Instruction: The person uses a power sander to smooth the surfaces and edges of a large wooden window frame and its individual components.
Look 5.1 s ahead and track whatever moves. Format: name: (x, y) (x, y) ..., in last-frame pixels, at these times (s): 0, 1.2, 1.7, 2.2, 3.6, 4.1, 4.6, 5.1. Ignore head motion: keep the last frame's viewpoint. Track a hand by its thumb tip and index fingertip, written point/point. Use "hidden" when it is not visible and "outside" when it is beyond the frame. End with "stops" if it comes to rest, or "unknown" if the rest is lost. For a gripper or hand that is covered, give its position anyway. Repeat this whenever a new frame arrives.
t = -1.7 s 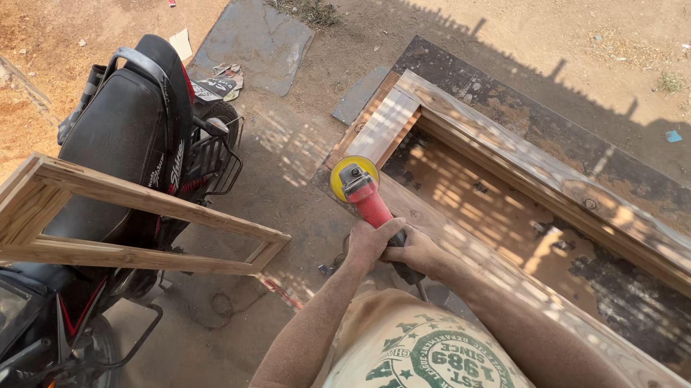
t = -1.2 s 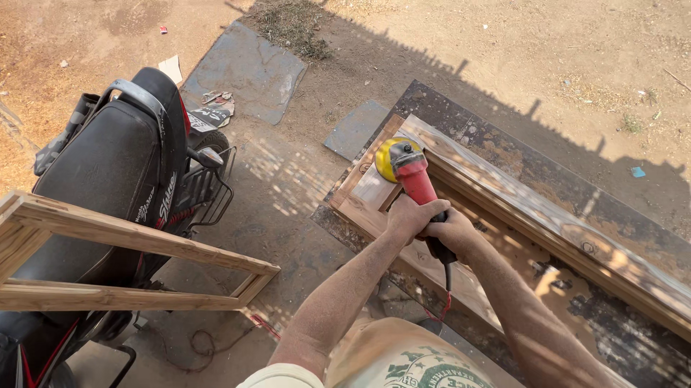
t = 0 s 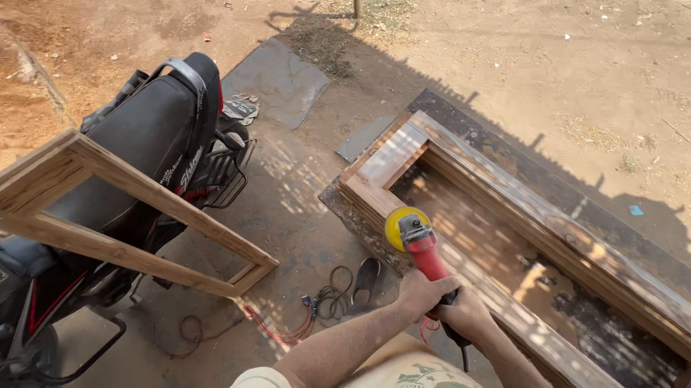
red power sander with yellow disc: (425, 255) outside outside outside outside outside outside outside
left hand: (456, 285)/(440, 293) outside outside outside outside outside outside outside
right hand: (429, 314)/(441, 304) outside outside outside outside outside outside outside

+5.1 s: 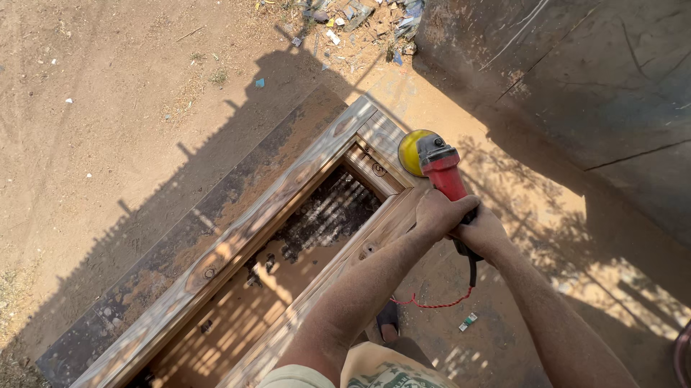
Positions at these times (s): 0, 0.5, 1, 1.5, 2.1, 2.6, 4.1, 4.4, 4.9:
red power sander with yellow disc: (446, 180) (339, 189) (238, 277) (205, 323) (266, 268) (270, 241) outside outside (346, 331)
left hand: (476, 202)/(452, 209) (369, 199)/(360, 213) (266, 278)/(268, 283) (236, 316)/(240, 317) (291, 275)/(298, 275) (295, 254)/(299, 255) outside outside (377, 346)/(369, 343)
right hand: (442, 231)/(459, 215) (352, 241)/(364, 213) (265, 325)/(270, 287) (237, 357)/(227, 341) (302, 311)/(309, 264) (292, 287)/(299, 254) outside outside (380, 379)/(386, 341)

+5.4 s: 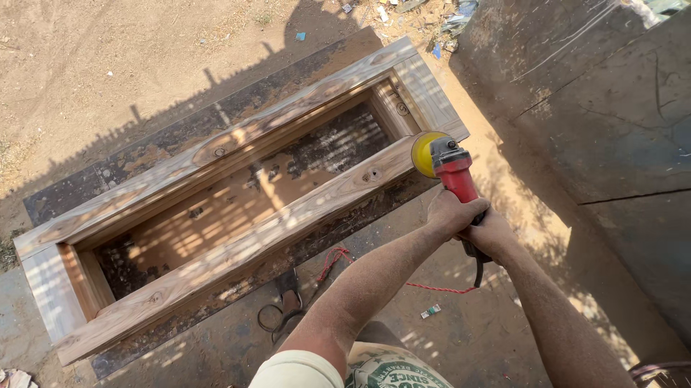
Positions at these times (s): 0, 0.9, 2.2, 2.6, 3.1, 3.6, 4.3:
red power sander with yellow disc: (459, 182) (493, 184) (569, 283) (565, 257) (512, 159) (448, 127) (446, 134)
rectangular wooden window frame: (281, 226) (281, 226) (227, 122) (194, 93) (180, 120) (129, 191) (117, 199)
left hand: (488, 203)/(459, 205) (436, 257)/(430, 221) (191, 177)/(187, 165) (171, 139)/(129, 139) (140, 185)/(92, 179) (79, 259)/(31, 268) (82, 262)/(34, 273)
right hand: (452, 229)/(463, 218) (452, 222)/(461, 212) (506, 289)/(530, 280) (498, 269)/(517, 249) (503, 196)/(477, 165) (460, 156)/(431, 135) (455, 173)/(426, 159)

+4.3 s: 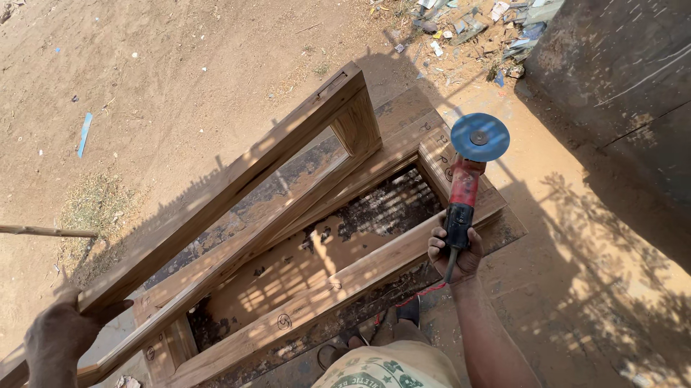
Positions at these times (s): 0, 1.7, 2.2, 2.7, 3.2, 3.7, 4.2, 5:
rectangular wooden window frame: (157, 246) (155, 214) (137, 229) (137, 239) (89, 299) (96, 349) (10, 371) (81, 361)
left hand: (121, 307)/(85, 315) (174, 227)/(133, 227) (158, 224)/(131, 209) (132, 229)/(132, 236) (96, 301)/(83, 312) outside (77, 347)/outside outside

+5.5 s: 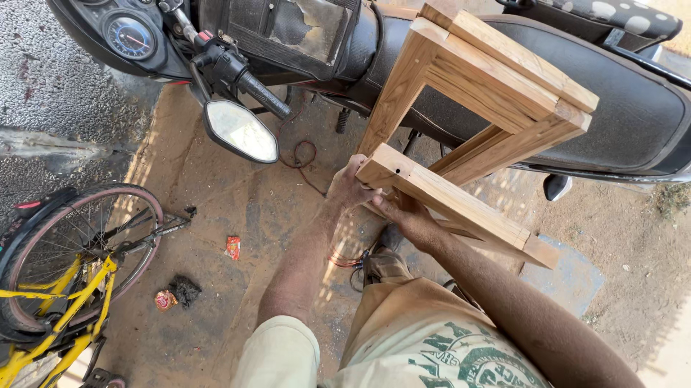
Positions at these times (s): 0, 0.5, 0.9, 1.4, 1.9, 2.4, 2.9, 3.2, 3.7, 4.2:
rectangular wooden window frame: (437, 199) (384, 89) (345, 63) (299, 82) stops
left hand: (381, 186)/(367, 158) (345, 103)/(330, 71) (315, 86)/(287, 70) (338, 209)/(337, 198) (393, 263)/(412, 247) (370, 340)/(419, 356) (358, 373)/(409, 384) outside outside outside
right hand: (374, 197)/(385, 176) (391, 200)/(405, 184) (426, 240)/(447, 243) (413, 293)/(434, 299) outside outside outside outside outside outside

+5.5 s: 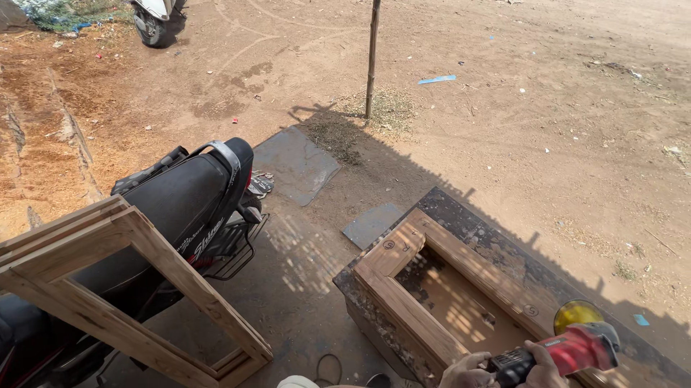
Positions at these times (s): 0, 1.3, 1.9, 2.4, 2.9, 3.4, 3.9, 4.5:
red power sander with yellow disc: (559, 354) (366, 264) (384, 278) (397, 292) (372, 262) (387, 279) (393, 293) (382, 283)
left hand: (493, 371)/(482, 346) (393, 280)/(389, 289) (410, 295)/(406, 306) (424, 312)/(416, 318) (397, 276)/(394, 287) (415, 295)/(409, 308) (420, 313)/(410, 321) (409, 298)/(404, 310)
right hand: (514, 335)/(516, 344) (374, 308)/(385, 302) (392, 329)/(403, 320) (405, 346)/(415, 336) (379, 308)/(387, 295) (399, 331)/(407, 320) (403, 348)/(410, 336) (389, 335)/(399, 323)

